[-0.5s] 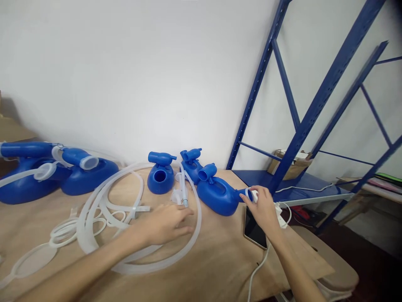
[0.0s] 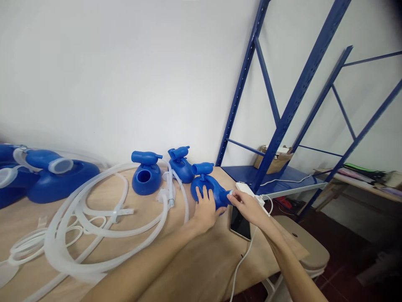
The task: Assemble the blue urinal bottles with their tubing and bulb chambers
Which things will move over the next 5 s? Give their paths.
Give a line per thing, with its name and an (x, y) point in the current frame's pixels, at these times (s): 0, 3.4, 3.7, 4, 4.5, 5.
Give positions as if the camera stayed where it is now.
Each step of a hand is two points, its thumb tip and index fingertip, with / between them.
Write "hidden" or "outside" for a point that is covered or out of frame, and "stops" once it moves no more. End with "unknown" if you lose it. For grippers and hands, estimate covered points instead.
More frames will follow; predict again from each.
blue urinal bottle: (209, 191) (213, 173) stops
blue urinal bottle: (62, 181) (62, 181) (62, 181) (65, 180) (81, 190) (83, 192)
coiled translucent tubes: (104, 264) (88, 263) (70, 260) (92, 238) (88, 229) (88, 229)
right hand: (226, 195)/(233, 204) (81, 200)/(83, 188) (36, 221)/(46, 214) (74, 213)/(80, 208) (72, 187)/(87, 162) (74, 189)/(88, 167)

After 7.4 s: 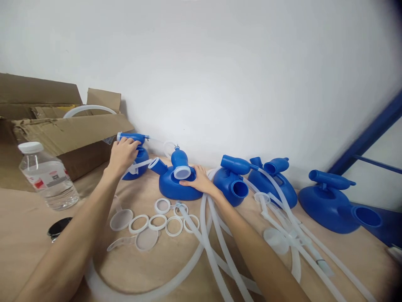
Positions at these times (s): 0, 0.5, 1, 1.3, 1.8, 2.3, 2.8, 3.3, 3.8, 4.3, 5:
translucent cap with strap: (153, 162) (156, 161) (151, 158) (121, 193) hidden hidden hidden hidden hidden hidden hidden
translucent round lid: (183, 173) (183, 173) (183, 173) (183, 173) (183, 173) (182, 172) (186, 172) (198, 181) (191, 191) (185, 206) (175, 229)
white plastic ring: hidden hidden hidden hidden hidden hidden hidden (187, 171) (187, 170) (187, 170) (183, 185)
left hand: (139, 148)/(142, 144) (166, 162)/(153, 167) (160, 152)/(148, 161) (161, 172)/(149, 173) (175, 172)/(172, 159) (178, 172)/(178, 150) (181, 172)/(175, 150) stops
right hand: (179, 183)/(188, 170) (182, 183)/(188, 167) (182, 185)/(189, 170) (182, 184)/(189, 169) (180, 186)/(191, 157) (176, 176)/(176, 169) (180, 176)/(178, 170) (192, 184)/(188, 167) (183, 174)/(183, 174) (178, 187)/(184, 177) (178, 189)/(184, 192)

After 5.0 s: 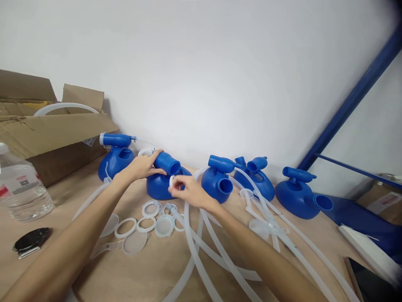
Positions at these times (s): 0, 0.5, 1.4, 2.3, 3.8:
long translucent tube: (88, 201) (88, 201) (133, 167) (129, 175) (86, 206)
white plastic ring: (172, 184) (151, 213) stops
left hand: (168, 172)/(162, 150) (168, 171)/(164, 151) (153, 153)/(152, 158) (160, 164)/(161, 155) (117, 176)/(120, 164)
right hand: (168, 188)/(173, 191) (164, 178)/(172, 162) (170, 171)/(167, 155) (173, 171)/(170, 157) (170, 176)/(176, 150)

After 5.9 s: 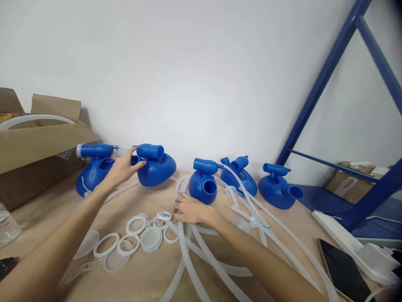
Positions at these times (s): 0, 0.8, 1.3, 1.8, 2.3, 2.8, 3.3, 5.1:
blue urinal bottle: (156, 169) (158, 182) stops
blue urinal bottle: (95, 177) (95, 177) (95, 177) (97, 174) (99, 148) (140, 144) (171, 182) (198, 229)
blue bulb chamber: (97, 151) (97, 151) (97, 151) (98, 149) (96, 118) (166, 118) (196, 143) (195, 178)
coiled translucent tubes: (193, 248) (189, 241) (189, 241) (182, 239) (182, 237) (195, 277) stops
long translucent tube: (128, 150) (128, 150) (128, 150) (128, 150) (143, 132) (182, 89) (154, 131) (156, 144)
translucent lid with strap: (79, 150) (79, 150) (79, 150) (79, 150) (71, 113) (148, 101) (178, 130) (178, 176)
left hand: (146, 161)/(137, 147) (146, 180)/(142, 173) (131, 165)/(128, 162) (112, 169)/(106, 167) (111, 151)/(104, 143) (151, 160)/(154, 152) (178, 191)/(183, 182) (187, 199)/(187, 199)
right hand: (173, 215)/(175, 216) (170, 204)/(173, 205) (173, 201)/(174, 201) (173, 190)/(173, 190) (177, 180)/(175, 178) (176, 146)/(184, 122) (196, 159)/(202, 142) (199, 184)/(197, 168)

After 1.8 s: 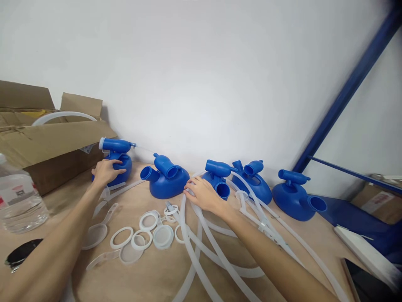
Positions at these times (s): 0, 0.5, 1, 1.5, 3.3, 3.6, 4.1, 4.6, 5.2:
blue urinal bottle: (115, 169) (119, 144) (166, 144) (198, 184) (218, 233) (217, 232) (217, 231) (218, 237) (220, 238)
blue bulb chamber: (116, 145) (117, 116) (188, 118) (218, 145) (211, 180) (211, 180) (210, 180) (206, 184) (206, 184)
coiled translucent tubes: (197, 241) (198, 239) (215, 284) stops
long translucent tube: (145, 149) (159, 131) (206, 89) (176, 131) (180, 144) stops
translucent lid with strap: (101, 143) (96, 110) (172, 101) (199, 131) (193, 177) (192, 175) (166, 215) (154, 276) (154, 276)
white plastic ring: hidden hidden hidden hidden hidden hidden (189, 175) (186, 180) (158, 202)
left hand: (128, 165)/(122, 162) (129, 148)/(123, 140) (168, 159)/(171, 152) (195, 193)/(199, 183) (201, 201)/(201, 201) (202, 196)/(197, 195) (180, 202)/(174, 197) (191, 190)/(175, 188) (157, 205)/(153, 201)
right hand: (185, 190)/(185, 190) (190, 181)/(188, 178) (194, 146)/(204, 123) (214, 161)/(220, 144) (213, 187)/(211, 170) (213, 188)/(209, 170) (212, 189)/(208, 169) (211, 195)/(204, 172) (211, 190)/(205, 169)

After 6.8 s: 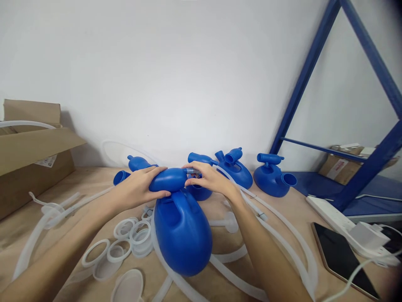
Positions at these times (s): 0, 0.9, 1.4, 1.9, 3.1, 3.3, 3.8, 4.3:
blue urinal bottle: (182, 232) (181, 234) (182, 234) (183, 227) (191, 229) (192, 227) (190, 223) (189, 224)
blue bulb chamber: (168, 180) (167, 181) (166, 182) (164, 179) (167, 187) (162, 190) (143, 273) hidden
long translucent tube: (119, 143) (110, 148) (112, 148) (113, 147) (127, 145) stops
left hand: (171, 192)/(167, 171) (169, 192)/(165, 171) (168, 191)/(164, 171) (167, 192)/(161, 171) (163, 186)/(168, 172) (161, 180)/(167, 167) (171, 182)/(173, 167) (172, 181)/(175, 182)
right hand: (183, 184)/(179, 171) (180, 182)/(196, 180) (179, 181)/(201, 179) (178, 181)/(202, 178) (184, 198)/(185, 188) (183, 196)/(184, 190) (177, 192)/(171, 189) (176, 193)/(170, 188)

